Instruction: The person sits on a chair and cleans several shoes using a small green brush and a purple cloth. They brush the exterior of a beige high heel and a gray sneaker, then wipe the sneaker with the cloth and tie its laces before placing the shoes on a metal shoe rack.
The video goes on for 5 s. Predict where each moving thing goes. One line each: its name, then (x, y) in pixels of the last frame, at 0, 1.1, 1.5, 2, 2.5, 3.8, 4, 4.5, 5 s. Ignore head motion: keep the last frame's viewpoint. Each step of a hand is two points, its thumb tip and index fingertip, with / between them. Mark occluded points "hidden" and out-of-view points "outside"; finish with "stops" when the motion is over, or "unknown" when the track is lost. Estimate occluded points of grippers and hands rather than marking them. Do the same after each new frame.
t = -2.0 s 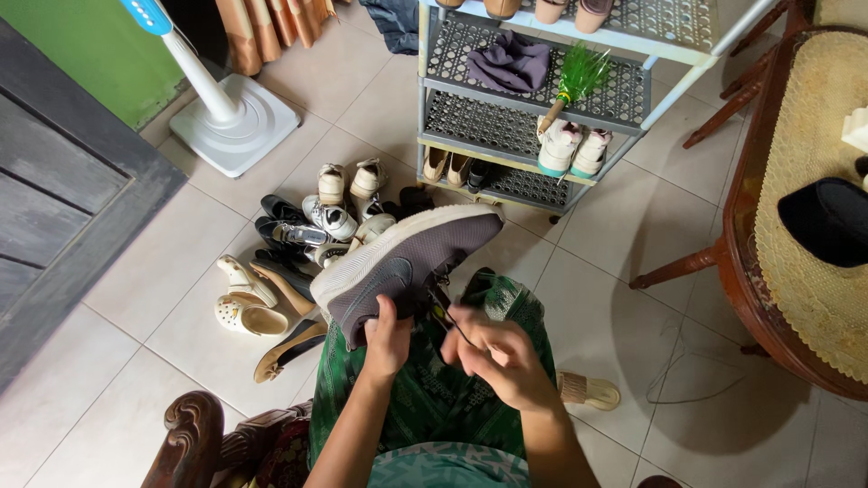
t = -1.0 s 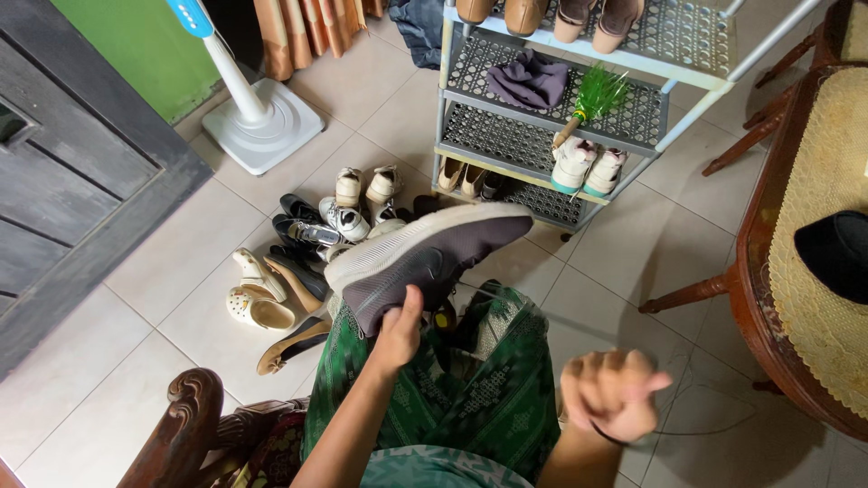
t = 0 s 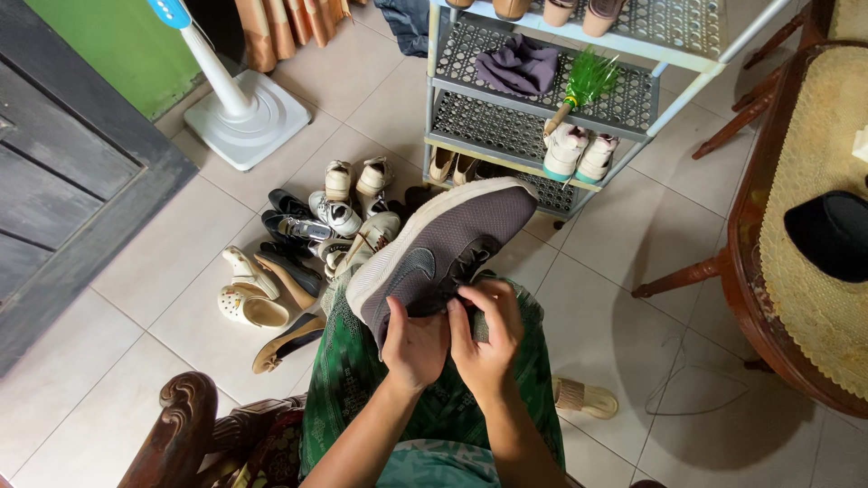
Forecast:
gray sneaker with white sole: (437, 251) (399, 244) (387, 232) (407, 256) (424, 231) (404, 245) (402, 240) (360, 231) (400, 242)
black shoelace: (468, 271) (456, 314) (491, 315) (437, 279) (444, 269) (455, 275) (455, 304) (399, 260) (424, 269)
left hand: (391, 298)/(438, 272) (338, 272)/(357, 245) (334, 269)/(354, 239) (363, 293)/(392, 268) (372, 276)/(407, 251) (401, 281)/(406, 248) (386, 270)/(388, 240) (345, 260)/(357, 239) (366, 263)/(390, 242)
right hand: (457, 298)/(465, 286) (557, 358)/(562, 367) (650, 392)/(654, 408) (429, 302)/(440, 284) (440, 293)/(457, 273) (481, 300)/(471, 313) (504, 365)/(505, 388) (556, 375)/(545, 392) (459, 314)/(452, 292)

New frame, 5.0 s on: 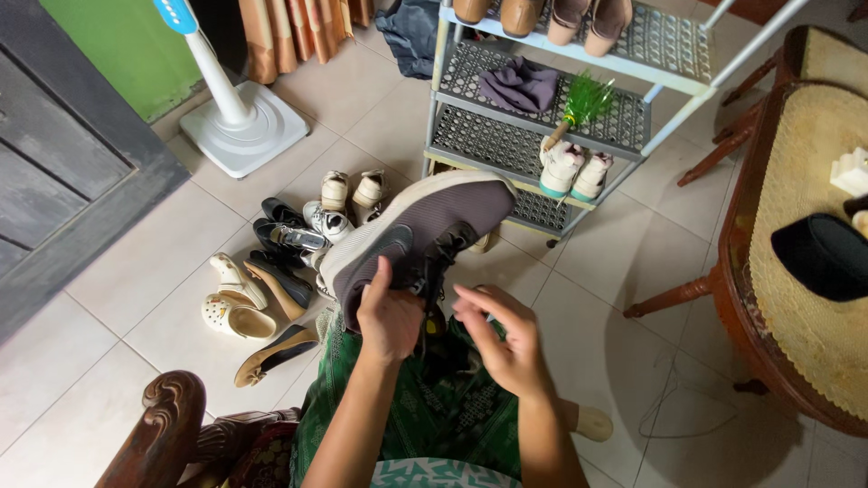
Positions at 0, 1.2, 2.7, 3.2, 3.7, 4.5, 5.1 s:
gray sneaker with white sole: (414, 241) (340, 234) (411, 253) (387, 242) (339, 230) (341, 233) (404, 257)
black shoelace: (437, 268) (459, 311) (443, 273) (443, 307) (489, 312) (494, 340) (432, 288)
left hand: (380, 260)/(404, 241) (294, 269)/(312, 236) (357, 283)/(389, 252) (313, 267)/(344, 242) (276, 269)/(302, 236) (271, 276)/(302, 236) (339, 286)/(377, 259)
right hand: (471, 313)/(464, 291) (597, 391)/(589, 404) (447, 276)/(456, 273) (502, 370)/(503, 374) (632, 379)/(620, 395) (547, 334)/(538, 333) (429, 292)/(442, 277)

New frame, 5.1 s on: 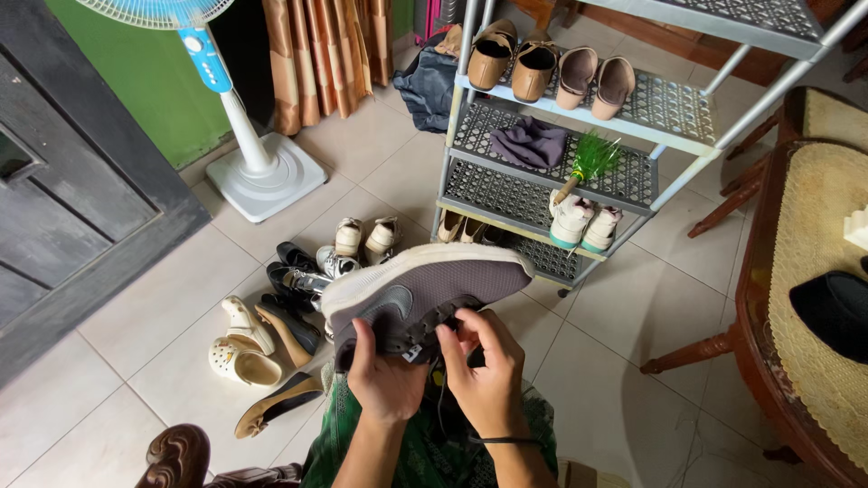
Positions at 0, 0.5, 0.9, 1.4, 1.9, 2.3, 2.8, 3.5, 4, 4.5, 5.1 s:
gray sneaker with white sole: (420, 294) (370, 289) (356, 293) (372, 263) (354, 196) (361, 139) (400, 138) (325, 147) (320, 148) (318, 154) (297, 161)
black shoelace: (448, 325) (442, 340) (449, 358) (408, 363) (414, 304) (428, 264) (469, 238) (460, 210) (452, 220) (446, 229) (432, 235)
left hand: (355, 321)/(394, 295) (354, 317)/(364, 285) (345, 315)/(356, 287) (328, 303)/(358, 269) (303, 247)/(320, 205) (302, 203)/(326, 158) (352, 189)/(371, 149) (339, 152)/(369, 123) (328, 144)/(362, 117) (322, 151)/(358, 122) (301, 159)/(340, 120)
right hand: (445, 329)/(458, 314) (474, 404)/(483, 417) (533, 451)/(519, 460) outside (441, 377)/(447, 383) (455, 369)/(447, 368) (444, 331)/(448, 289) (484, 292)/(465, 303) (493, 292)/(459, 307) (458, 330)/(447, 336) (443, 325)/(437, 330)

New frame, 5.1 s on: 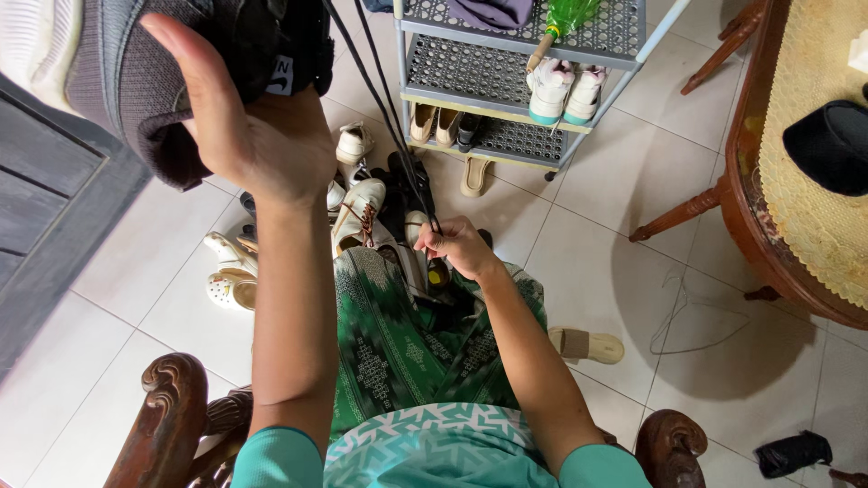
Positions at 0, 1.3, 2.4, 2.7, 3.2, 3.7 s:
gray sneaker with white sole: (170, 61) (170, 58) (377, 111) (428, 171) (480, 208) (481, 216)
black shoelace: (400, 142) (386, 158) (387, 242) (415, 250) (481, 242) (454, 313)
left hand: (175, 58)/outside (140, 57)/outside (341, 164)/(366, 125) (365, 203)/(399, 179) (434, 227)/(467, 211) (404, 195)/(423, 195)
right hand: (427, 238)/(423, 244) (444, 246)/(432, 264) (361, 348)/(371, 359) (426, 282)/(431, 308) (471, 252)/(455, 245) (483, 238)/(478, 249)

